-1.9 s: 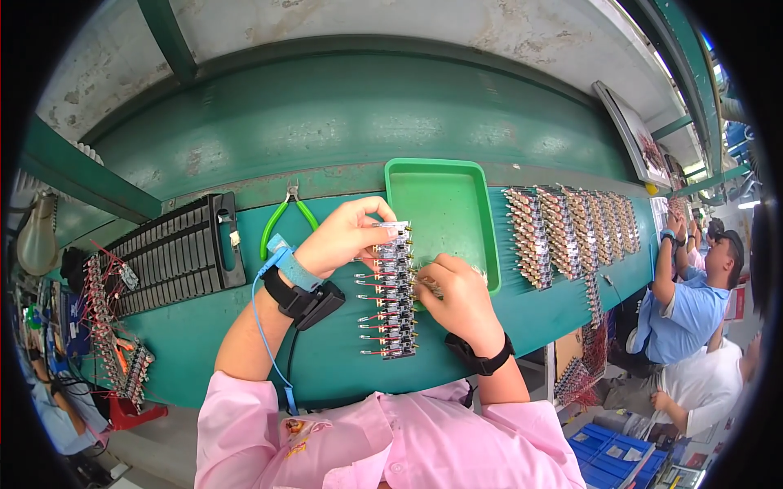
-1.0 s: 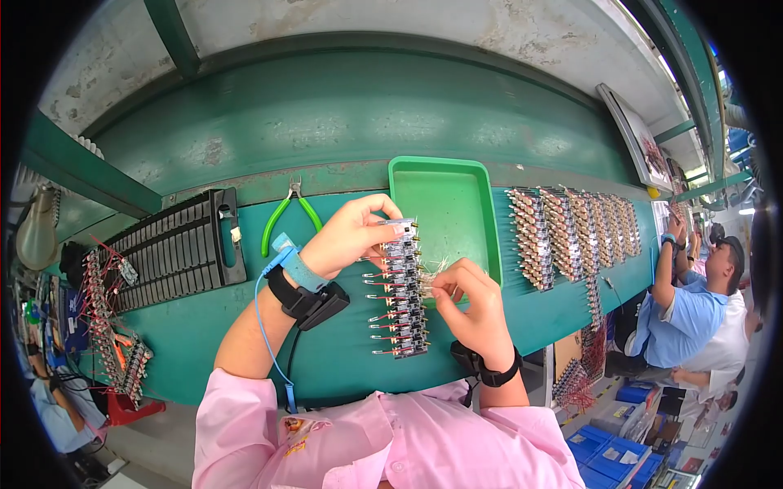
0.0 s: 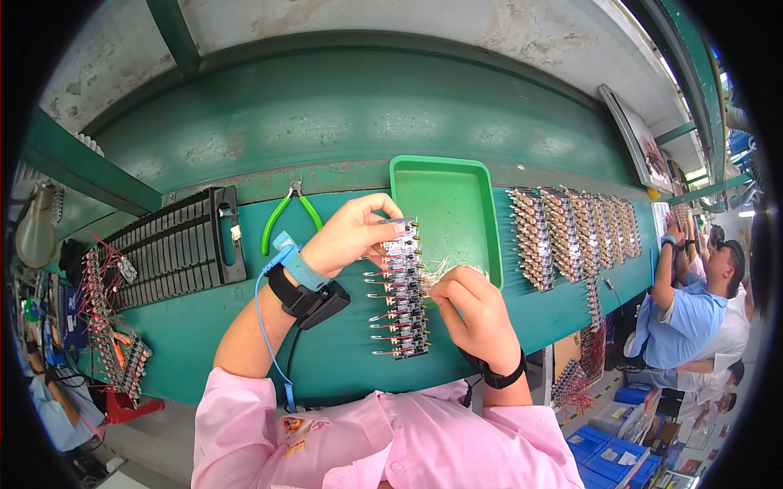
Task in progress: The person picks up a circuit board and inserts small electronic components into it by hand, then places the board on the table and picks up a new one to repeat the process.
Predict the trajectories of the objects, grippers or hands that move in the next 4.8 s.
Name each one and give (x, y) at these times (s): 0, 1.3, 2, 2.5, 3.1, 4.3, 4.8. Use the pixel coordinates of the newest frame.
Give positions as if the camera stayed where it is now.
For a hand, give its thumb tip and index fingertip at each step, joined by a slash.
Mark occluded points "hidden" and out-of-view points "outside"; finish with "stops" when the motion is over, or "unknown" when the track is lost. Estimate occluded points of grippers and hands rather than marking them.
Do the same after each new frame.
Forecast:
long black circuit board strip with red-wired components: (404, 289) (405, 296) (403, 285) (402, 285) (402, 285) (394, 282) (393, 272)
left hand: (402, 228)/(400, 226) (409, 236)/(406, 232) (400, 223)/(397, 221) (399, 224)/(397, 221) (400, 221)/(395, 222) (396, 221)/(392, 220) (387, 210)/(383, 209)

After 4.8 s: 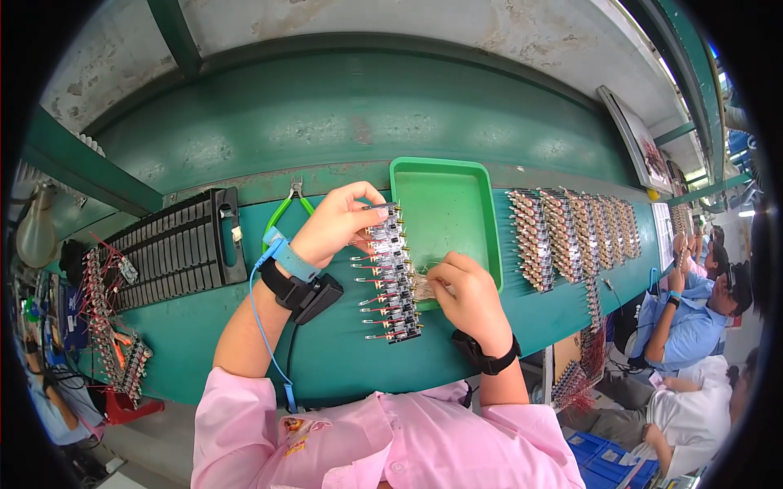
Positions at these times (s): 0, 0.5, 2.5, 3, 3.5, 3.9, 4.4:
right hand: (437, 283)/(437, 278) (445, 287)/(445, 284) (443, 302)/(445, 297) stops

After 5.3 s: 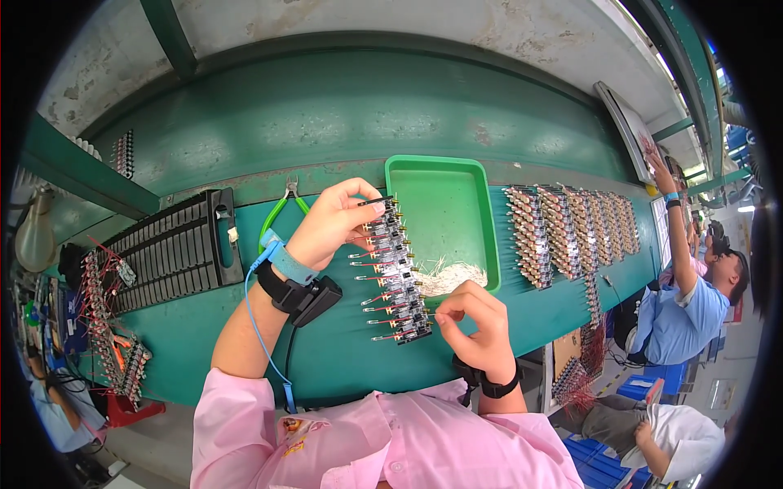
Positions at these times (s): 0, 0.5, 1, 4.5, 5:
long black circuit board strip with red-wired components: (395, 270) hidden hidden (387, 255) (389, 258)

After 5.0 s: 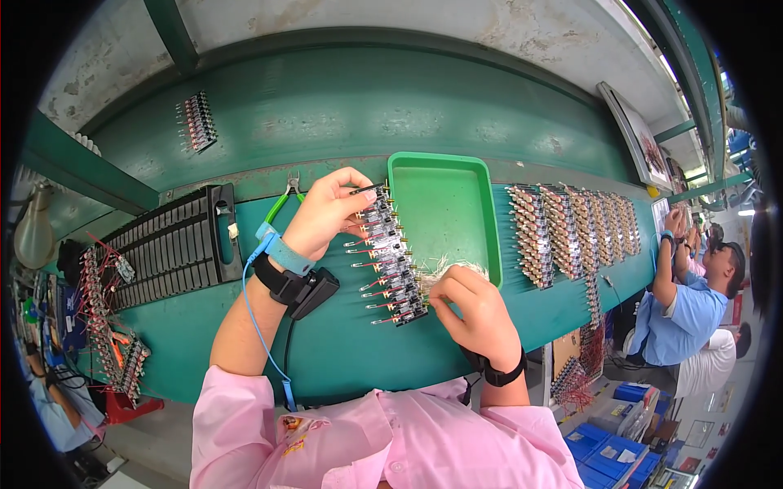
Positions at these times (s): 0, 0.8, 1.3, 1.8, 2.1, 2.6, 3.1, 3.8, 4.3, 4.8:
long black circuit board strip with red-wired components: (390, 256) (390, 230) (413, 226) (595, 243) (624, 250) (644, 237) (634, 234) (593, 229) stops
long black circuit board strip with red-wired components: (198, 122) (198, 122) (198, 122) (198, 122) (198, 122) (268, 93) (280, 96) (304, 95) (273, 103) (317, 33)
left hand: (374, 193)/(372, 194) (353, 177)/(351, 177) (365, 182)/(365, 180) (279, 108)/(274, 99) (237, 103)/(216, 98) (256, 114)/(245, 101) (255, 114)/(252, 116) (285, 118)/(276, 108) (276, 130)/(239, 92) (276, 82)/(270, 76)
right hand: (442, 300)/(445, 297) (442, 286)/(438, 292) (456, 285)/(449, 295) (552, 297)/(546, 303) (572, 298)/(566, 301) (607, 281)/(603, 283) (609, 268)/(607, 269) (604, 269)/(601, 272) (612, 275)/(609, 275) (563, 276)/(563, 269)

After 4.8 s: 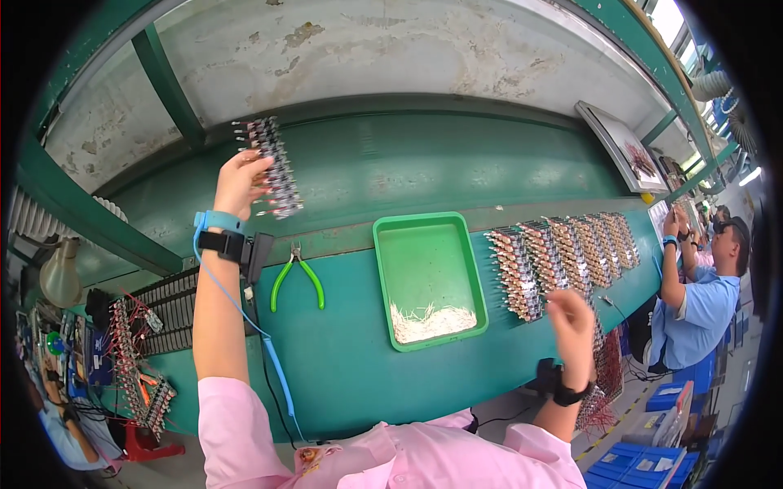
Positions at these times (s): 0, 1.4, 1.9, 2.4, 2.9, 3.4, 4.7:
long black circuit board strip with red-wired components: (274, 167) (402, 324) (397, 340) (400, 338) (400, 340) (401, 341) (398, 350)
left hand: (271, 164)/(266, 158) (403, 313)/(406, 289) (399, 331)/(403, 305) (402, 333)/(405, 305) stops
right hand: (548, 306)/(548, 299) (442, 302)/(441, 297) (439, 304)/(440, 299) (432, 301)/(434, 294) (435, 303)/(437, 297) (435, 305)/(437, 299) (450, 296)/(453, 291)

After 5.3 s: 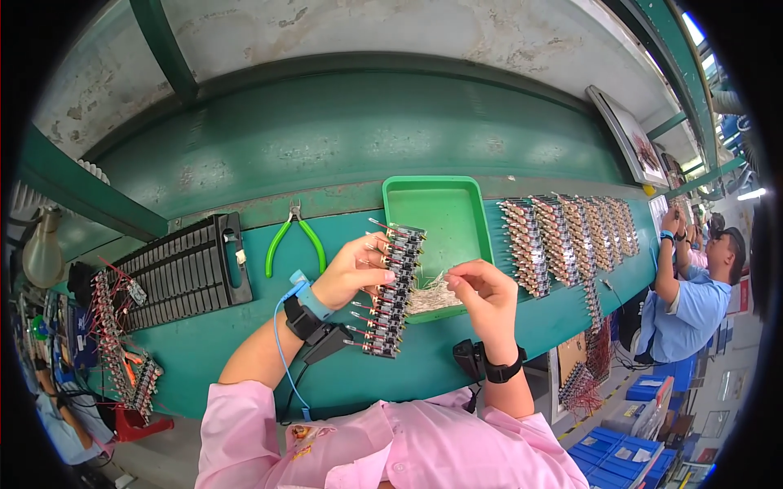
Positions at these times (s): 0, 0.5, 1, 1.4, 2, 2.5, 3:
long black circuit board strip with red-wired components: (394, 292) (408, 312) (410, 313) (410, 315) stops
left hand: (391, 283)/(401, 253) (403, 305)/(415, 270) (408, 307)/(414, 276) (410, 307)/(414, 276) (409, 308)/(415, 277) (413, 305)/(416, 280) (411, 314)/(416, 283)

